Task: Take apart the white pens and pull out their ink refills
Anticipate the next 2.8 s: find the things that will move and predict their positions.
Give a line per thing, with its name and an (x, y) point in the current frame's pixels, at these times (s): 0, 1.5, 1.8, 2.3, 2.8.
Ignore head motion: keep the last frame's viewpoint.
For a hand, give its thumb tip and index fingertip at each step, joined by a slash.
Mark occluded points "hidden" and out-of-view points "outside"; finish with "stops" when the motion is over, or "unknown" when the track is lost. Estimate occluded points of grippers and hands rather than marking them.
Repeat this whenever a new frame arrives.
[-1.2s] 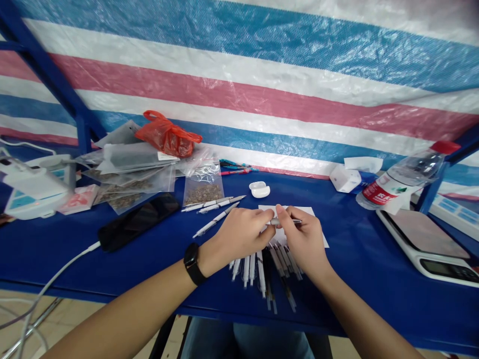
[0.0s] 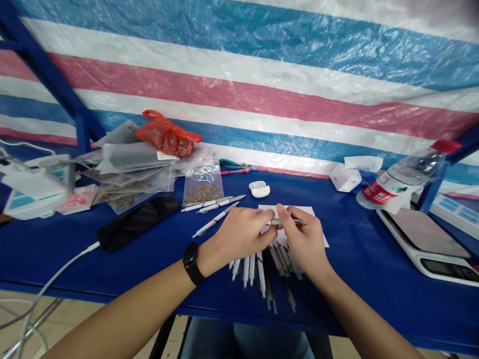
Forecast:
white pen with grey grip: (274, 221) (272, 218) (273, 217) (268, 209) (223, 207)
left hand: (268, 223)/(265, 232) (266, 219)/(266, 224) (265, 218)/(266, 222) (257, 212)/(257, 218) (220, 209)/(218, 211)
right hand: (277, 206)/(289, 232) (276, 207)/(291, 236) (275, 207)/(285, 236) (300, 200)/(305, 209) (291, 247)/(304, 254)

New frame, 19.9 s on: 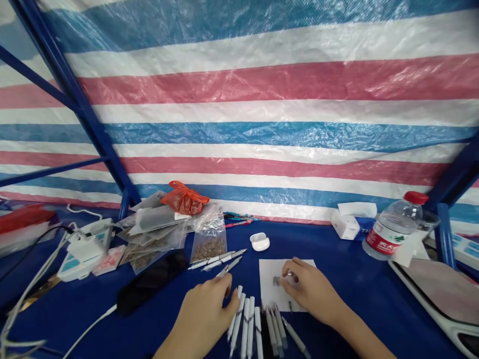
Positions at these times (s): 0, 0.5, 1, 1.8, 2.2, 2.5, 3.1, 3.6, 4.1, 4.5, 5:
white pen barrel: (237, 302) (236, 292) (258, 273) (262, 288) (255, 275) (251, 268) (257, 273) (264, 279) (264, 279) (262, 274) (263, 274)
grey pen grip section: (292, 276) (301, 291) (296, 290) (302, 276) (293, 282) (281, 317) (276, 321) (271, 329) (271, 331) (272, 338) (269, 334)
black ink refill: hidden hidden hidden (265, 356) (265, 356) (265, 356) (263, 353) (262, 350) (257, 347) (262, 344) (260, 326)
small metal spring: (290, 305) hidden hidden (276, 279) hidden hidden hidden hidden hidden hidden hidden
left hand: (228, 292)/(227, 302) (230, 301)/(226, 308) (255, 268)/(259, 274) (270, 279)/(275, 281) (261, 271)/(265, 273) (257, 265)/(260, 267) (262, 271)/(266, 272) (268, 277)/(273, 278) stops
right hand: (283, 276)/(284, 280) (292, 308)/(301, 305) (293, 301)/(292, 304) (276, 276)/(277, 284) (274, 283)/(275, 284) (272, 322)/(270, 326) (270, 326)/(270, 322) (274, 331)/(272, 328) (267, 332)/(265, 334) (265, 338)/(265, 337) (271, 338)/(271, 337)

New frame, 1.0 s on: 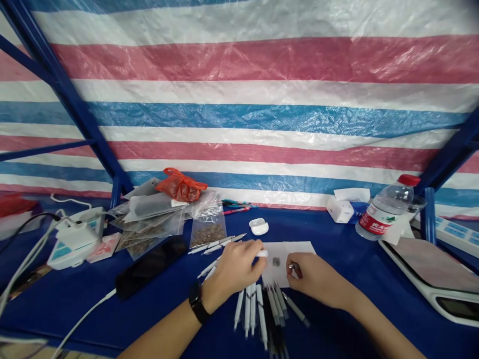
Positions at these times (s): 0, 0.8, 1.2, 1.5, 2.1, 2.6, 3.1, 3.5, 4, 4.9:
white pen barrel: (259, 254) (263, 267) (256, 256) (252, 250) (257, 254) (264, 260) (264, 259) (262, 255) (263, 255) (265, 260)
grey pen grip section: (295, 268) (302, 254) (292, 261) (281, 293) (275, 297) (271, 304) (271, 306) (272, 312) (269, 309) (336, 276)
black ink refill: hidden (267, 326) (267, 326) (267, 326) (265, 325) (264, 322) (260, 319) (264, 316) (262, 301) (304, 255)
left hand: (256, 250)/(259, 255) (271, 258)/(276, 260) (262, 252)/(265, 254) (258, 246)/(260, 248) (263, 252)/(266, 253) (268, 257)/(272, 259) (268, 257)/(272, 258) (266, 255)/(270, 255) (267, 255)/(271, 256) (270, 262)/(272, 260)
right hand: (292, 278)/(291, 281) (277, 254)/(277, 263) (275, 262)/(275, 263) (272, 298)/(270, 301) (270, 302)/(269, 298) (274, 306)/(271, 304) (267, 307)/(265, 309) (265, 312)/(266, 312) (271, 312)/(271, 311) (311, 252)/(312, 255)

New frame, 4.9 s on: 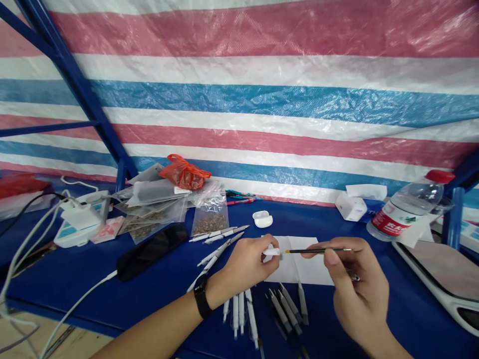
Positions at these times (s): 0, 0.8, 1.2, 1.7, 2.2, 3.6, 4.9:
white pen barrel: (269, 252) (268, 253) (265, 248) (259, 239) (272, 259) (278, 260) (278, 257)
grey pen grip section: (352, 277) (347, 276) (316, 266) (317, 267) (347, 250) (346, 250) (340, 252)
black ink refill: (318, 250) (314, 250) (282, 242) (262, 218) (288, 236) (298, 247) (295, 248)
small metal spring: hidden hidden hidden (285, 248) (302, 239) (307, 241) (303, 243)
left hand: (274, 255)/(276, 253) (272, 255)/(275, 254) (279, 254)/(276, 255) (287, 244)/(275, 251) (288, 240)/(269, 276) (295, 251)/(265, 282) (293, 254)/(261, 281)
right hand: (323, 248)/(324, 251) (320, 249)/(317, 252) (290, 254)/(288, 250) (287, 252)/(283, 252) (307, 243)/(314, 247) (309, 240)/(310, 241) (303, 245)/(302, 247)

